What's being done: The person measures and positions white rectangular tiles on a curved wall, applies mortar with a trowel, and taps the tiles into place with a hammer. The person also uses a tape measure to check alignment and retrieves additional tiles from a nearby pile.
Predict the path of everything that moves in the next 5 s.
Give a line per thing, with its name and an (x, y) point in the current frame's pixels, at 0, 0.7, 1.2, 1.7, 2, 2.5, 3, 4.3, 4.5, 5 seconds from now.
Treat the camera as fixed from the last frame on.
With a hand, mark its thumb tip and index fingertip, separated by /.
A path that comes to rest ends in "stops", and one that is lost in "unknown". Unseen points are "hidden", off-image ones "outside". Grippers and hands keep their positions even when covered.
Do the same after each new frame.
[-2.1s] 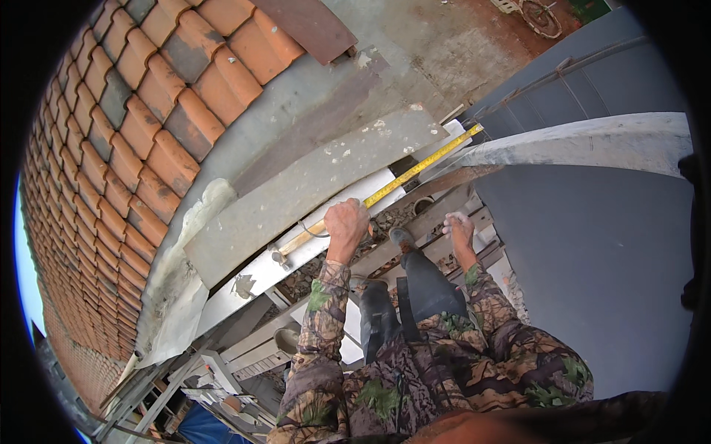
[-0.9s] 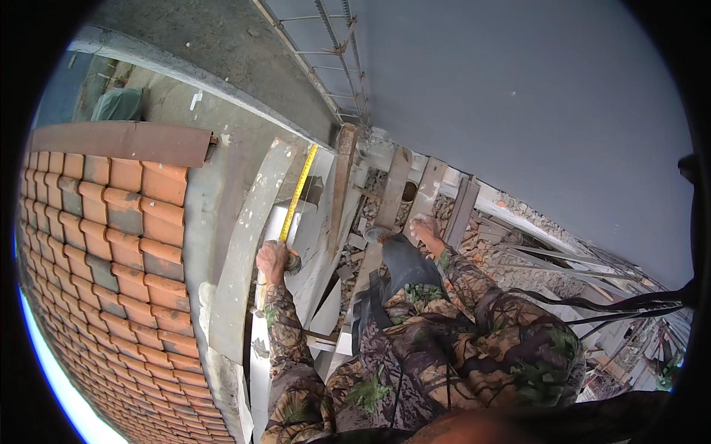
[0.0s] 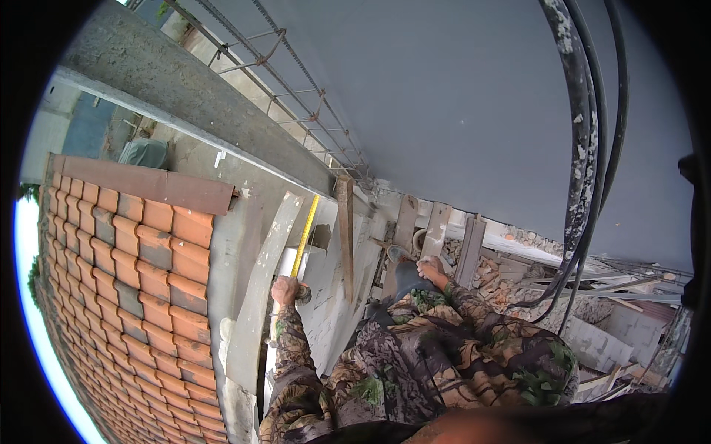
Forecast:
tape measure with orange case and yellow blade: (299, 292) (300, 297) (311, 309) (336, 349) (343, 358) (344, 326) (336, 305) stops
left hand: (292, 280)/(288, 284) (294, 284)/(291, 287) (299, 291)/(303, 295) (322, 334)/(328, 340) (337, 344)/(340, 350) (332, 311)/(336, 317) (321, 291)/(322, 294) stops
right hand: (417, 260)/(417, 265) (428, 245)/(427, 250) (414, 233)/(414, 236) (362, 270)/(357, 267) (338, 285)/(341, 284) (333, 246)/(335, 246) (328, 228)/(330, 229) stops

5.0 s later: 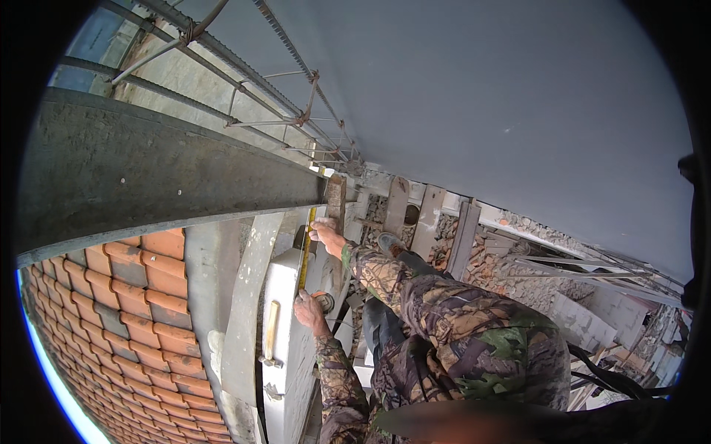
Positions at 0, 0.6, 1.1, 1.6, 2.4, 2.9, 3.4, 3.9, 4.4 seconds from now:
tape measure with orange case and yellow blade: (320, 302) (322, 302) (340, 319) (368, 346) (407, 367) (413, 355) (414, 367) (441, 357) (443, 351)
left hand: (306, 294)/(303, 291) (304, 290)/(305, 292) (324, 311)/(330, 312) (357, 356)/(368, 355) (388, 371)/(401, 361) (389, 364)/(402, 351) (395, 379)/(402, 363) (430, 369)/(433, 354) (436, 363)/(436, 350)
right hand: (312, 223)/(313, 222) (313, 222)/(315, 220) (323, 237)/(322, 236) (340, 271)/(335, 273) (331, 348)/(332, 347) (331, 363)/(331, 361) (365, 381)/(366, 378) (338, 355)/(342, 352) (341, 333)/(340, 328)

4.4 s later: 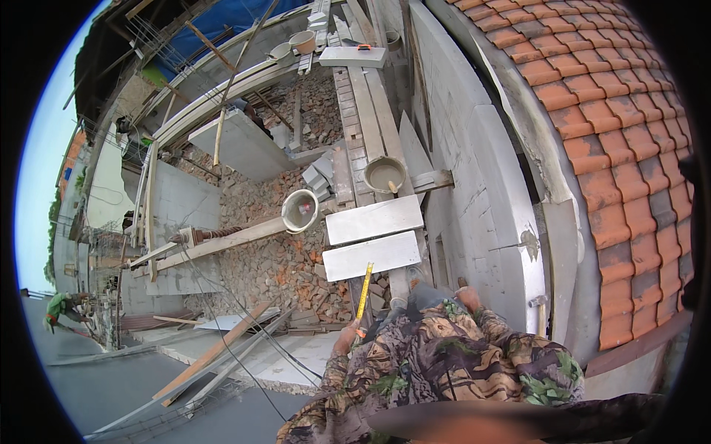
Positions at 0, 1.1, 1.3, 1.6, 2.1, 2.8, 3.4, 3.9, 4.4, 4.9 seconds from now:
tape measure with orange case and yellow blade: (358, 332) (371, 340) (375, 344) (381, 349) (379, 341) (378, 338) (370, 305) (364, 322) (366, 332) (364, 329)
left hand: (358, 319)/(362, 325) (368, 332)/(376, 343) (373, 331)/(377, 339) (381, 345)/(378, 339) (377, 331)/(378, 333) (369, 325)/(376, 330) (365, 293)/(370, 298) (360, 308)/(367, 314) (362, 319)/(365, 321) (362, 316)/(366, 318)
right hand: (455, 295)/(456, 297) (459, 286)/(459, 287) (465, 290)/(466, 291) (470, 292)/(473, 294) (478, 297)/(480, 296) (466, 266)/(465, 269) (471, 258)/(468, 262) (466, 289)/(468, 287) (463, 252)/(460, 256) (464, 256)/(462, 260)

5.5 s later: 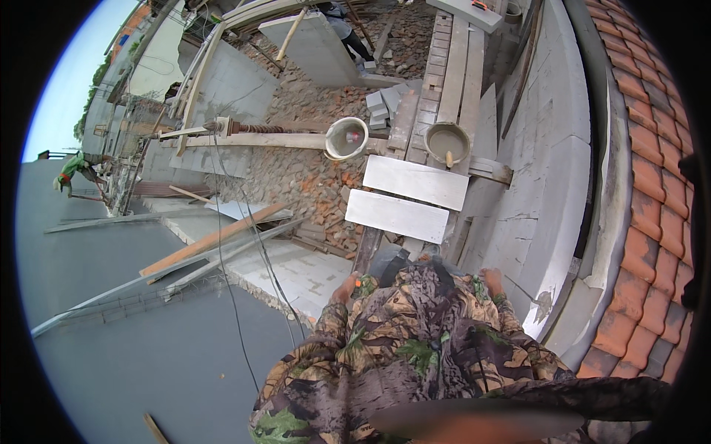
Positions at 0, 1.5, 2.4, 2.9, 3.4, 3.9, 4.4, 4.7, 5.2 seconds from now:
tape measure with orange case and yellow blade: (357, 283) (383, 181) (402, 76) (426, 50) (406, 48) (413, 48) (416, 56) stops
left hand: (363, 275)/(365, 276) (386, 172)/(386, 177) (386, 69)/(400, 75) (415, 47)/(421, 52) (410, 43)/(403, 51) (416, 48)/(407, 49) (419, 56)/(409, 56) stops
right hand: (483, 268)/(481, 269) (517, 107)/(519, 114) (488, 39)/(494, 43) (413, 38)/(409, 39) (408, 62)/(405, 63) (405, 55)/(401, 57) (418, 57)/(414, 60) stops

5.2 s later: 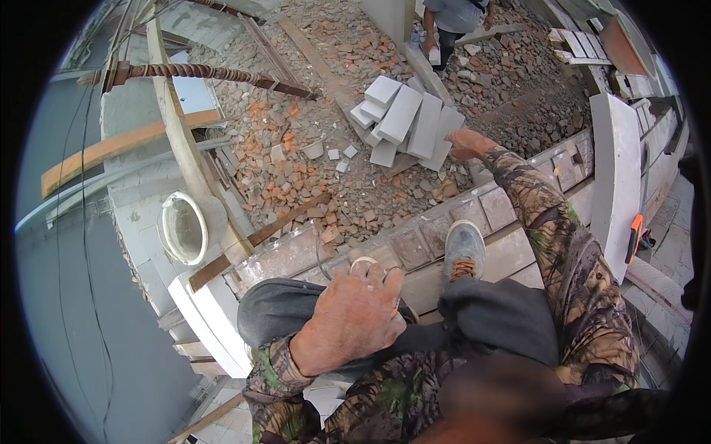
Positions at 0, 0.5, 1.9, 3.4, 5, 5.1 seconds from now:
tape measure with orange case and yellow blade: (394, 305) (393, 299) (389, 290) (560, 225) stops
left hand: (396, 314)/(385, 285) (393, 306)/(382, 279) (393, 297)/(381, 265) (314, 173)/(303, 162) (428, 134)/(423, 137) (432, 131)/(426, 133)
right hand: (457, 150)/(448, 141) (451, 155)/(443, 147) (444, 143)/(437, 130) (565, 227)/(562, 220) (471, 171)/(481, 166) (471, 171)/(481, 167)

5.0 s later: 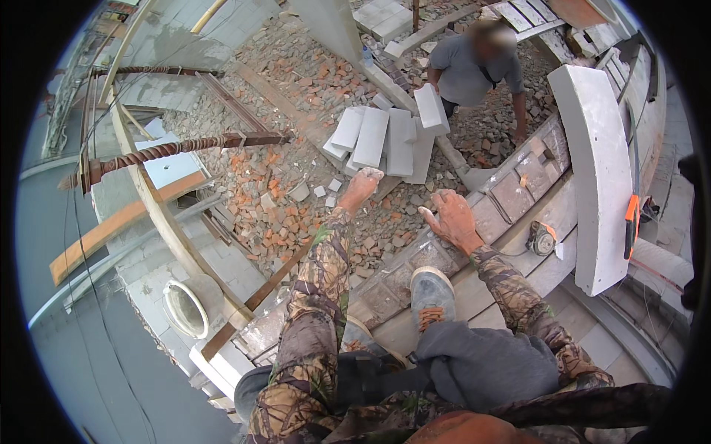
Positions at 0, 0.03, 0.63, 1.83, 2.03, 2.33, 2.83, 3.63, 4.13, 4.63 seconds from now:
tape measure with orange case and yellow blade: (541, 239) (541, 239) (541, 239) hidden hidden hidden (549, 227) (304, 297) (325, 328) (314, 345)
short white block with a broken end: (431, 110) (431, 110) (441, 120) (228, 366) (251, 378) (288, 375) (304, 370) stops
left hand: (379, 174)/(377, 177) (383, 170)/(379, 171) (457, 104)/(410, 95) (215, 380)/(195, 370) (236, 391)/(219, 388) (302, 396)/(271, 403) (321, 400)/(289, 405) (299, 286)/(312, 269) (331, 305)/(333, 299) (334, 332)/(319, 324)
right hand: (424, 210)/(436, 200) (424, 211)/(436, 201) (420, 220)/(432, 207) (432, 195)/(446, 182) (433, 191)/(447, 178) (439, 198)/(452, 185) (537, 204)/(565, 192) (321, 271)/(318, 254) (342, 316)/(333, 299) (333, 335)/(322, 320)

